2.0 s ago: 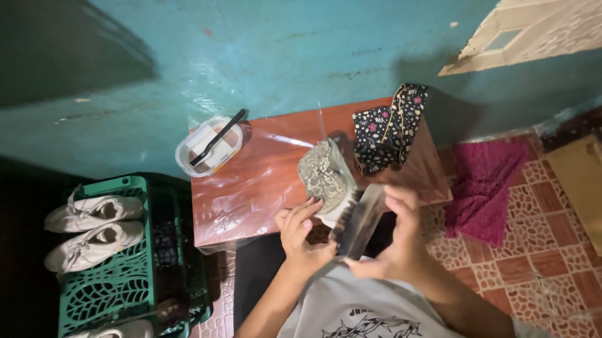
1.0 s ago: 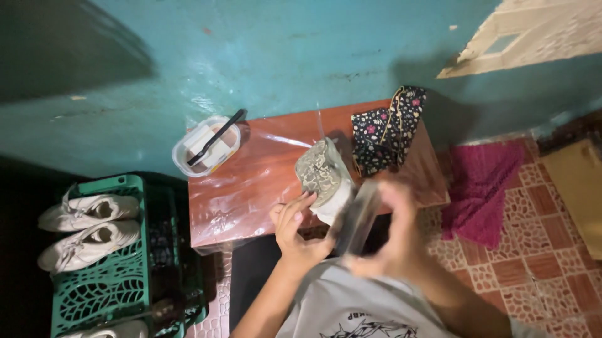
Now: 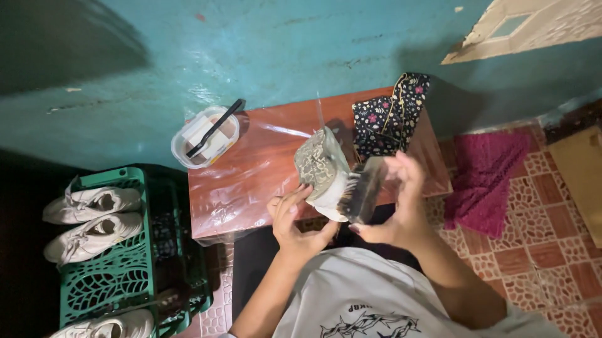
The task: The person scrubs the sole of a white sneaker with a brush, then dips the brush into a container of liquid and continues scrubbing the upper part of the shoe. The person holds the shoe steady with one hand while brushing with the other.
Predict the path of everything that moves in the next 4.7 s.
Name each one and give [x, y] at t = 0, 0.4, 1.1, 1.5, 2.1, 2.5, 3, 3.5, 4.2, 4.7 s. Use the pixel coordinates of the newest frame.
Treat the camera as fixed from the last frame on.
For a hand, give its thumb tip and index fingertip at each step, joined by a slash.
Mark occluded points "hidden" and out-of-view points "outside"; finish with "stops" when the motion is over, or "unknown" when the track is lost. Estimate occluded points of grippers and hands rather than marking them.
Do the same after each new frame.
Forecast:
white sneaker with gray patterned sole: [324, 174] [324, 172] [323, 177] [319, 181] [307, 181] [310, 177] [313, 175] [319, 171] [337, 163] [338, 161]
shoe brush with dark bristles: [362, 191] [350, 225] [364, 197] [353, 210] [343, 192] [337, 223] [343, 210] [360, 198] [379, 201] [377, 204]
left hand: [337, 212]/[294, 205] [323, 207]/[301, 207] [336, 213]/[306, 213] [319, 229]/[303, 229] [302, 219]/[284, 219] [301, 222]/[283, 216] [315, 216]/[297, 214] [327, 209]/[304, 210] [350, 207]/[329, 203] [353, 205]/[324, 202]
right hand: [355, 227]/[404, 153] [343, 270]/[370, 189] [351, 235]/[391, 161] [342, 254]/[364, 167] [343, 227]/[370, 147] [338, 264]/[352, 184] [327, 248]/[372, 174] [338, 222]/[394, 160] [342, 229]/[403, 187] [345, 230]/[391, 180]

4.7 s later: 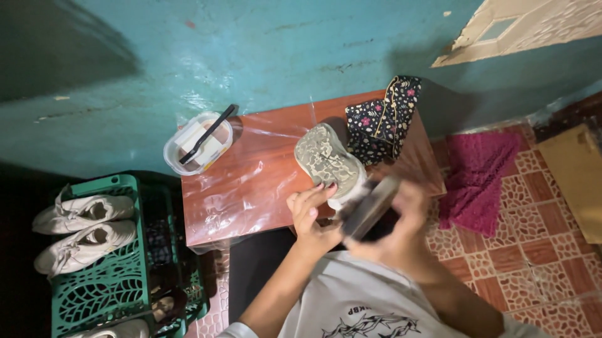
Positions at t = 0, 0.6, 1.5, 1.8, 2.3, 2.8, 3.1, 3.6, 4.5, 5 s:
white sneaker with gray patterned sole: [330, 166] [331, 168] [322, 169] [316, 180] [303, 190] [302, 187] [306, 187] [312, 185] [318, 184] [317, 183]
shoe brush with dark bristles: [370, 208] [378, 197] [358, 214] [342, 229] [325, 213] [327, 206] [330, 209] [333, 209] [345, 205] [346, 208]
left hand: [347, 210]/[317, 208] [348, 209]/[326, 210] [336, 207]/[310, 212] [326, 230]/[274, 232] [304, 246]/[258, 246] [302, 238]/[257, 240] [306, 239]/[266, 238] [313, 234]/[275, 236] [312, 231]/[292, 236] [306, 233]/[298, 239]
right hand: [339, 235]/[383, 185] [353, 230]/[409, 175] [338, 243]/[389, 188] [338, 269]/[355, 197] [322, 245]/[335, 180] [312, 245]/[339, 171] [320, 250]/[345, 176] [321, 248]/[351, 176] [337, 246]/[371, 171] [340, 249]/[365, 175]

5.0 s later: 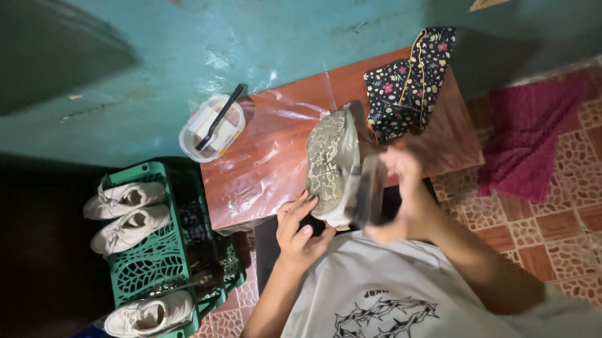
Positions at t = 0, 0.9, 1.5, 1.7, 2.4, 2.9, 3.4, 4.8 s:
white sneaker with gray patterned sole: [332, 167] [322, 175] [314, 177] [309, 175] [312, 171] [307, 170] stops
shoe brush with dark bristles: [365, 192] [360, 193] [353, 174] [342, 169] [344, 192] [350, 178] [348, 174] [350, 154]
left hand: [325, 218]/[313, 228] [314, 230]/[311, 230] [305, 224]/[304, 226] [298, 224]/[299, 225] [301, 217]/[300, 218] [299, 216]/[298, 217] [293, 216]/[299, 219] [298, 222]/[294, 218]
right hand: [360, 235]/[385, 156] [362, 231]/[377, 151] [356, 206]/[370, 132] [341, 211]/[352, 140] [350, 233]/[371, 147] [357, 215]/[381, 134] [351, 196]/[364, 122] [348, 185]/[369, 116]

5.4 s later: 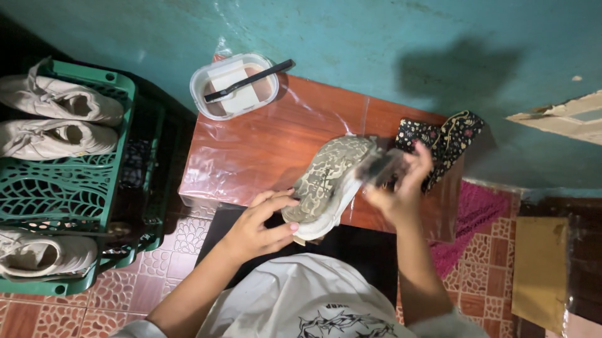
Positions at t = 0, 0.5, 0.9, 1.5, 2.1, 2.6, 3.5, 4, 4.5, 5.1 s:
white sneaker with gray patterned sole: [329, 187] [327, 188] [327, 191] [341, 193] [350, 202] [356, 210] [354, 205] stops
shoe brush with dark bristles: [379, 167] [360, 194] [350, 216] [359, 219] [356, 236] [366, 221] [348, 249] [365, 226] [371, 215] [373, 213]
left hand: [295, 232]/[301, 228] [295, 234]/[301, 229] [302, 227]/[297, 222] [322, 225]/[311, 221] [326, 239]/[301, 231] [324, 248]/[306, 242] [325, 244]/[306, 234] [326, 244]/[312, 237] [329, 245]/[317, 241] [329, 243]/[318, 241]
right hand: [361, 186]/[418, 144] [348, 221]/[404, 167] [338, 238]/[398, 181] [359, 223]/[421, 174] [337, 275]/[396, 201] [350, 249]/[398, 193] [329, 287]/[384, 217] [347, 255]/[400, 196] [358, 238]/[409, 189] [359, 239]/[412, 188]

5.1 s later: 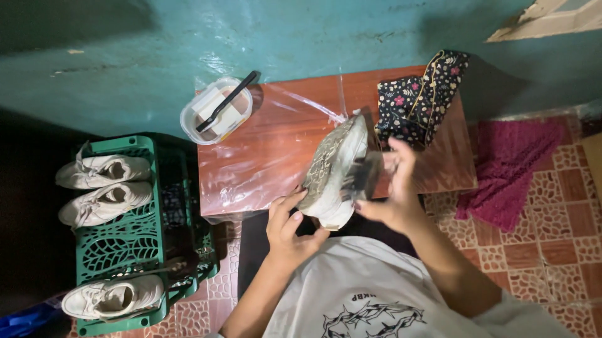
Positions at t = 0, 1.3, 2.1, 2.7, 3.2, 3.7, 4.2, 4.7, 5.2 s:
white sneaker with gray patterned sole: [333, 173] [336, 174] [337, 173] [334, 171] [332, 178] [326, 179] [322, 179] stops
shoe brush with dark bristles: [362, 177] [354, 213] [359, 212] [350, 214] [366, 171] [366, 157] [353, 174] [356, 174] [366, 151]
left hand: [326, 215]/[302, 212] [325, 219]/[314, 218] [326, 220]/[318, 218] [321, 217]/[300, 209] [320, 220]/[297, 212] [314, 223]/[284, 212] [310, 221]/[274, 207] [310, 219]/[271, 202] [312, 219]/[271, 200]
right hand: [356, 204]/[393, 142] [344, 256]/[380, 175] [357, 209]/[395, 140] [342, 254]/[372, 181] [347, 201]/[386, 144] [353, 184]/[388, 129] [343, 208]/[374, 140] [343, 206]/[374, 141] [353, 176]/[388, 122]

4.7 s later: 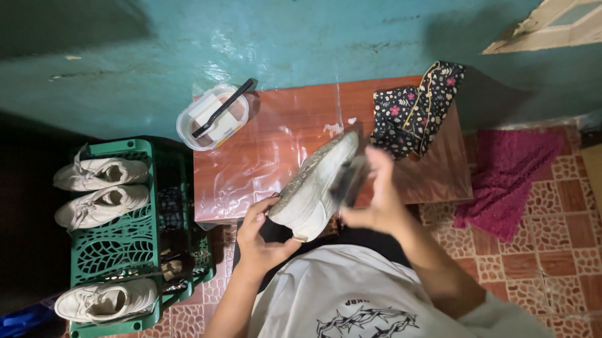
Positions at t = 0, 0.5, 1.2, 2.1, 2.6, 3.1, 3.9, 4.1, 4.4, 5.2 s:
white sneaker with gray patterned sole: [312, 187] [313, 185] [316, 187] [316, 190] [316, 190] [317, 186] [326, 178] [328, 178] [336, 177] [341, 177]
shoe brush with dark bristles: [349, 182] [359, 159] [344, 184] [344, 188] [340, 196] [342, 190] [345, 214] [335, 236] [347, 230] [364, 229]
left hand: [302, 228]/[261, 211] [303, 227]/[261, 209] [306, 229]/[272, 212] [304, 229]/[282, 220] [302, 229]/[280, 217] [306, 226]/[282, 217] [320, 225]/[296, 231] [321, 242]/[300, 233] [326, 218]/[304, 231] [313, 216]/[343, 183]
right hand: [336, 214]/[368, 150] [346, 184]/[382, 131] [335, 220]/[371, 147] [338, 224]/[368, 151] [332, 228]/[358, 155] [339, 222]/[369, 151] [337, 253]/[375, 169] [325, 261]/[353, 227] [328, 265]/[375, 213] [341, 252]/[399, 227]

